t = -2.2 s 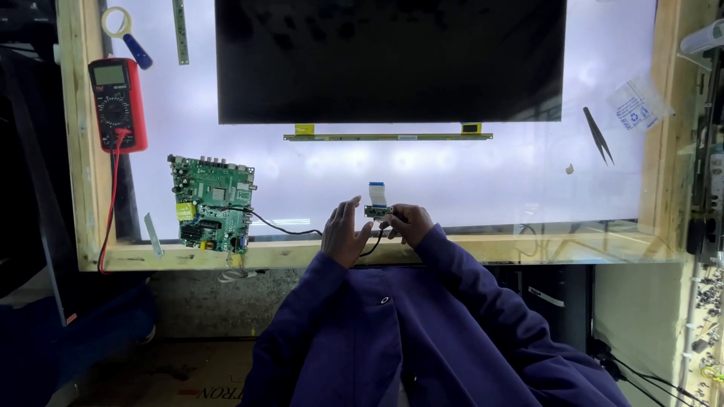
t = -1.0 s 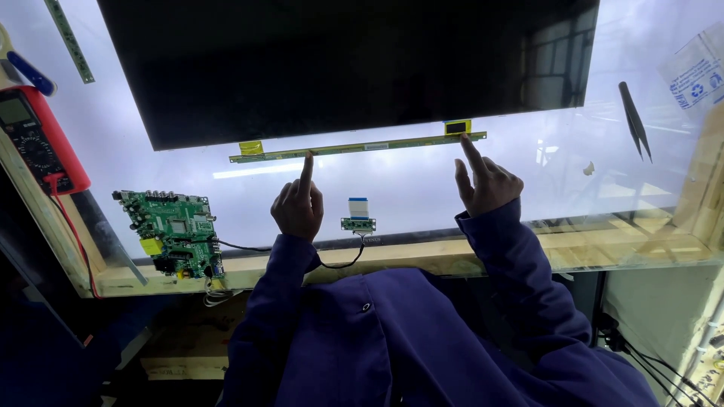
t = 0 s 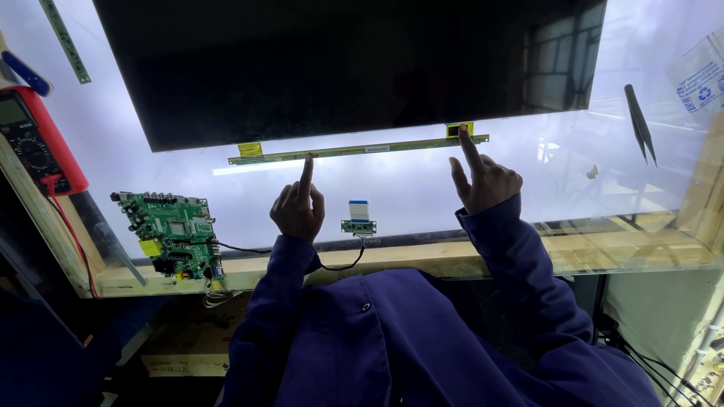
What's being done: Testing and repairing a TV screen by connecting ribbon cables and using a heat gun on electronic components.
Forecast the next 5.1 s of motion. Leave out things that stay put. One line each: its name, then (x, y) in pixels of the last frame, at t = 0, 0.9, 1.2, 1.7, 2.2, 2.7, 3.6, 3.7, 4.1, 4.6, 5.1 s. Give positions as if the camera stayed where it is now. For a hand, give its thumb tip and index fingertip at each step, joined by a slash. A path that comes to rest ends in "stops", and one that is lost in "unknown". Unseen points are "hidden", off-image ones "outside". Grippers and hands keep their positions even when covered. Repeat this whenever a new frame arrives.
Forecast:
toothpick container with green and red cap: hidden hidden hidden hidden hidden outside outside outside outside outside (318, 337)
left hand: (309, 187)/(312, 161) (308, 186)/(311, 161) (299, 186)/(302, 162) (321, 145)/(298, 109) (332, 144)/(307, 104) (326, 173)/(314, 136) unknown
right hand: (455, 163)/(460, 130) (463, 165)/(465, 139) (493, 140)/(516, 107) (495, 127)/(527, 87) (506, 114)/(538, 74) (525, 127)/(557, 89) outside outside outside outside (289, 399)/outside

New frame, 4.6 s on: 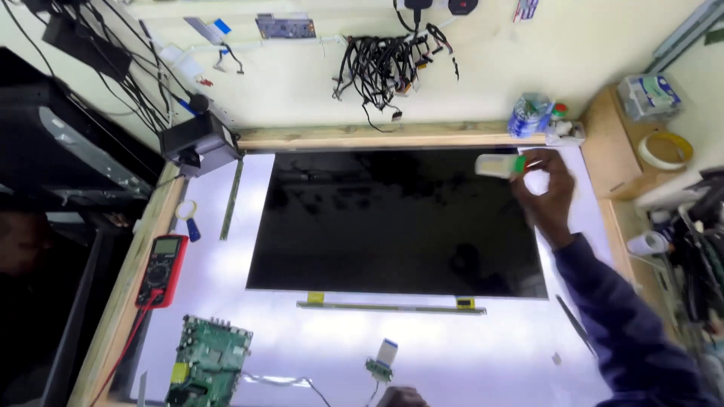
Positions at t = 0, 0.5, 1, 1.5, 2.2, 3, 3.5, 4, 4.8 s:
toothpick container with green and red cap: (500, 166) (367, 381) outside outside outside outside outside outside outside
left hand: (424, 400)/outside (336, 406)/(348, 387) outside outside outside outside outside outside outside
right hand: (512, 173)/(527, 154) outside/(362, 384) outside outside outside outside/(350, 405) outside outside/(333, 405) outside

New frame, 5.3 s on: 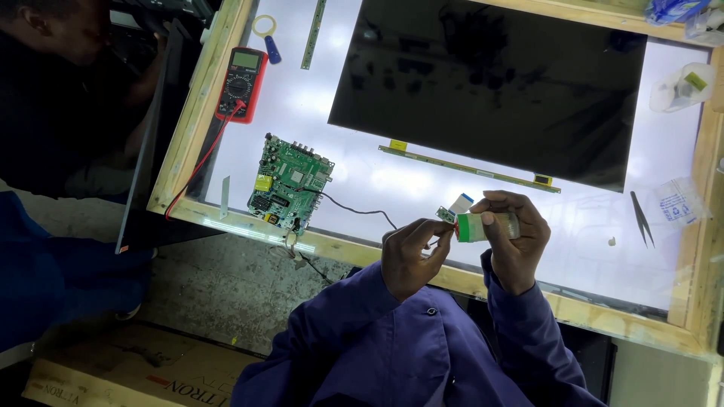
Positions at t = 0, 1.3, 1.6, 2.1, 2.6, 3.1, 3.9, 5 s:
toothpick container with green and red cap: (486, 227) (512, 223) (518, 225) (533, 215) (579, 190) (561, 195) (663, 190) (659, 185)
wooden toothpick: (451, 230) (441, 225) (445, 226) (462, 218) (502, 196) (554, 190) (503, 209) (529, 207)
left hand: (447, 229)/(453, 227) (425, 230)/(428, 236) (426, 230)/(430, 239) (446, 213)/(448, 232) (493, 190)/(490, 211) (534, 194)/(541, 191) (490, 213)/(494, 211) (516, 210)/(523, 210)
right hand: (485, 212)/(485, 196) (537, 200)/(523, 192) (543, 202)/(529, 195) (556, 205)/(531, 196) (586, 200)/(566, 181) (571, 207)/(545, 184) (665, 207)/(639, 175) (633, 196)/(626, 180)

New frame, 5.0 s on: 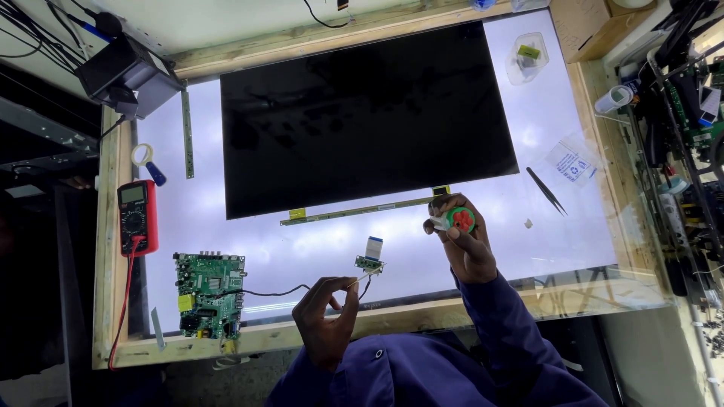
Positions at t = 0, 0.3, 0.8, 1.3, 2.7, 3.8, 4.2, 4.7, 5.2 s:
toothpick container with green and red cap: (454, 222) (450, 223) (445, 223) hidden (591, 66) stops
wooden toothpick: (363, 277) (362, 278) (361, 278) (370, 271) (337, 257) (337, 258) (336, 265) (327, 286) (320, 296)
loose yellow chip-on-film ribbon: (528, 51) (528, 51) (528, 51) (528, 51) (528, 51) (548, 54) (479, 113) (452, 207) (437, 229)
left hand: (352, 285)/(356, 284) (352, 285)/(354, 284) (352, 286)/(353, 285) (357, 278)/(361, 278) (323, 271)/(325, 267) (322, 273)/(325, 270) (319, 280)/(324, 279) (311, 304)/(314, 302) (304, 314)/(308, 311)
right hand: (449, 231)/(446, 212) (450, 232)/(441, 215) (460, 224)/(436, 216) (487, 361)/(497, 390) (544, 91)/(598, 74) (544, 50)/(542, 52) (470, 122)/(475, 117) (446, 220)/(457, 213) (433, 242)/(445, 239)

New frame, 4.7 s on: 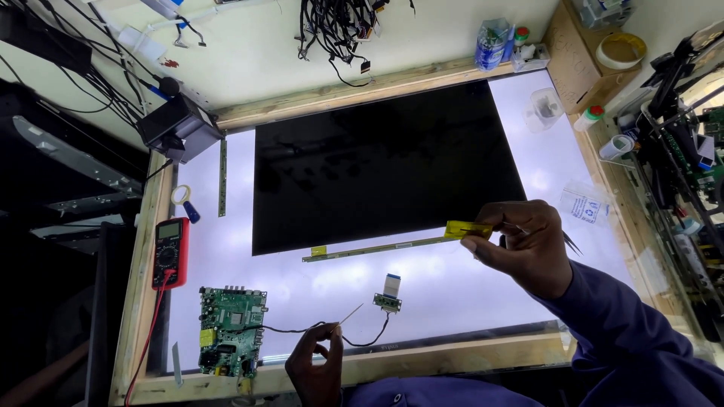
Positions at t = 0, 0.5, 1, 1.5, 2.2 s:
wooden toothpick: (351, 313) (344, 322) (340, 327) stops
loose yellow chip-on-film ribbon: (467, 231) (454, 249) (448, 243) (450, 251) (448, 201)
left hand: (335, 330)/(338, 328) (329, 339)/(333, 337) (326, 345)/(328, 341) stops
right hand: (463, 243)/(472, 238) (452, 262)/(463, 260) (449, 255)/(458, 248) (449, 261)/(458, 257) (446, 207)/(451, 212)

